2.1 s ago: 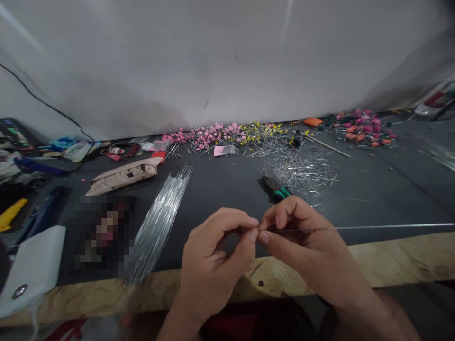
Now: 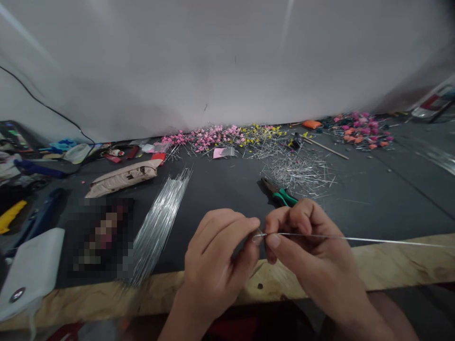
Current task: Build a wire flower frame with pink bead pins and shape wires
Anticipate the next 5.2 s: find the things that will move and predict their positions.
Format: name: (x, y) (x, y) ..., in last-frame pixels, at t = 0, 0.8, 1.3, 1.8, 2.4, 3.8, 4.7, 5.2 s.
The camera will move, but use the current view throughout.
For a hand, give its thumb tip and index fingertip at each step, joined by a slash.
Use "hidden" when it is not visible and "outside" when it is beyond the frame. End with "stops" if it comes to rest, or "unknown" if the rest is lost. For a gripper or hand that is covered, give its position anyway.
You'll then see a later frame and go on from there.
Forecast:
thin silver wire frame with looped tip: (334, 238) (333, 257) (327, 257) (326, 222) (324, 226) (320, 238) (326, 221) (309, 224)
left hand: (249, 237)/(260, 226) (250, 241)/(258, 241) (253, 241)/(260, 249) (249, 236)/(262, 224) (249, 234)/(265, 225) (251, 223)/(251, 229) (254, 219)/(256, 213) (245, 214)/(249, 212)
right hand: (268, 237)/(303, 238) (272, 246)/(307, 251) (269, 241)/(301, 248) (267, 225)/(297, 226) (263, 227)/(290, 228) (264, 226)/(296, 232) (266, 217)/(282, 214) (258, 215)/(259, 210)

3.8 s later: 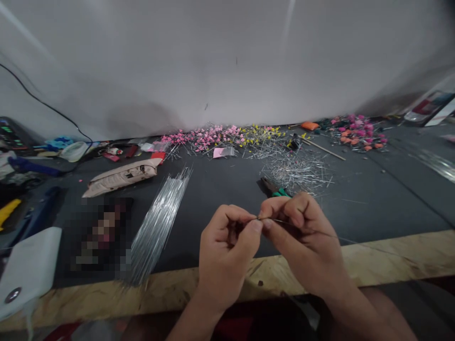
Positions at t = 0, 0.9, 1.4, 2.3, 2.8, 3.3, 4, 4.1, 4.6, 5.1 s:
thin silver wire frame with looped tip: (320, 234) (326, 218) (308, 221) (308, 229) (267, 223) (298, 209) (209, 225) (205, 223) (210, 217) (206, 225)
left hand: (253, 220)/(253, 226) (256, 217)/(257, 211) (247, 212)/(251, 210) (247, 221)/(248, 221) (261, 226)/(260, 223) (262, 232)/(263, 229) (253, 229)/(257, 228) (242, 217)/(245, 215) (239, 217)/(242, 216) (249, 226)/(250, 220)
right hand: (266, 223)/(296, 229) (267, 214)/(283, 212) (260, 212)/(260, 208) (259, 225)/(252, 225) (269, 225)/(264, 227) (280, 217)/(274, 224) (267, 220)/(267, 242) (266, 216)/(255, 234) (268, 215)/(262, 209) (260, 224)/(260, 223)

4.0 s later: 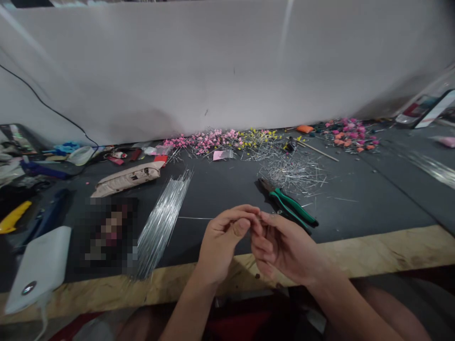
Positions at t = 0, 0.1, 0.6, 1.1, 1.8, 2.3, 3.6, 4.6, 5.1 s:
thin silver wire frame with looped tip: (210, 219) (206, 217) (211, 212) (208, 219) (198, 221) (210, 221) (203, 213) (201, 214) (197, 209)
green-handled pliers: (279, 198) (279, 198) (279, 198) (279, 198) (279, 197) (277, 196) (269, 240) (267, 239) (284, 207)
left hand: (249, 221)/(252, 221) (239, 212)/(242, 210) (237, 212)/(239, 212) (245, 220)/(247, 215) (232, 216)/(233, 215) (238, 219)/(239, 216) (232, 208)/(236, 208) (232, 208)/(236, 206) (232, 208)/(233, 211)
right hand: (261, 214)/(261, 233) (260, 211)/(251, 226) (261, 209)/(257, 204) (254, 218)/(255, 217) (286, 203)/(286, 196) (283, 209)/(281, 201) (287, 287)/(257, 237) (279, 274)/(262, 261) (296, 235)/(282, 226)

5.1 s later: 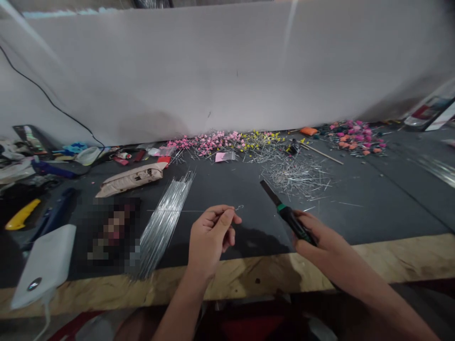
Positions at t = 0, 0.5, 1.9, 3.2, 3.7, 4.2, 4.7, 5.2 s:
thin silver wire frame with looped tip: (198, 211) (209, 221) (226, 245) (217, 241) (220, 230) (219, 209) (216, 215) (214, 230)
green-handled pliers: (285, 211) (275, 212) (271, 210) stops
left hand: (232, 211)/(233, 213) (248, 224)/(249, 226) (247, 230)/(254, 224) (256, 237)/(257, 238) (258, 233)/(256, 232) (256, 232)/(250, 215) (254, 235)/(248, 226) (258, 240)/(261, 239)
right hand: (298, 240)/(283, 230) (275, 226)/(271, 215) (257, 232)/(259, 235) (261, 231)/(268, 240) (263, 229)/(269, 237) (258, 232)/(263, 243) (259, 234)/(266, 243) (261, 235)/(269, 247)

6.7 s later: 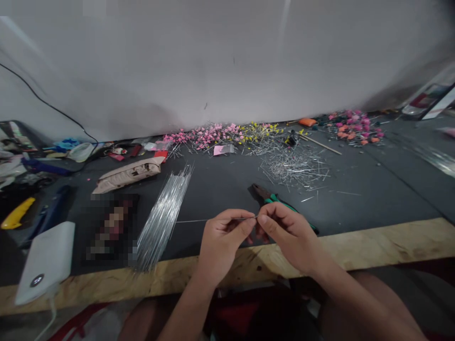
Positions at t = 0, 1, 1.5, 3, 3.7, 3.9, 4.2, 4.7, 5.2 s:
thin silver wire frame with looped tip: (213, 220) (215, 221) (229, 239) (216, 244) (216, 243) (216, 243) (212, 242) stops
green-handled pliers: (271, 198) (271, 198) (271, 198) (277, 222) (276, 240) stops
left hand: (255, 221)/(254, 220) (256, 221)/(256, 220) (258, 228)/(262, 227) (234, 222)/(242, 216) (231, 218)/(240, 210) (230, 218)/(239, 210) stops
right hand: (260, 217)/(260, 227) (260, 216)/(263, 226) (260, 222)/(264, 230) (283, 245)/(269, 228) (291, 273)/(267, 242) (284, 269)/(267, 252) (280, 269)/(266, 255) (287, 274)/(273, 265) (283, 271)/(267, 256)

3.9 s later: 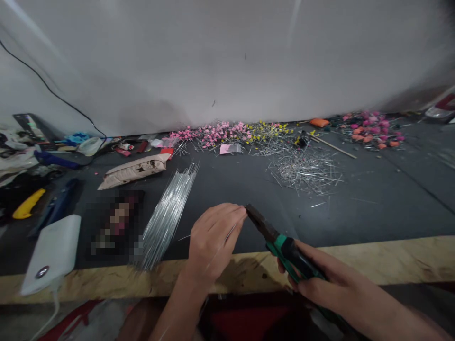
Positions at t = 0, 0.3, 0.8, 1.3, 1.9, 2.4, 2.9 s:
thin silver wire frame with looped tip: (222, 248) (217, 246) (217, 247) (218, 245) (223, 237) (238, 242) (239, 252)
green-handled pliers: (286, 250) (282, 249) (286, 249) (283, 250) (286, 208) (281, 202) (281, 202)
left hand: (236, 221)/(247, 214) (238, 218)/(244, 212) (234, 221)/(243, 217) (236, 221)/(244, 215) (249, 221)/(254, 217) (266, 231)/(273, 230) (266, 235)/(275, 234)
right hand: (295, 282)/(275, 260) (291, 281)/(274, 264) (299, 287)/(282, 276) (293, 284)/(275, 265) (291, 226)/(289, 226) (278, 218)/(269, 218) (275, 227)/(277, 237)

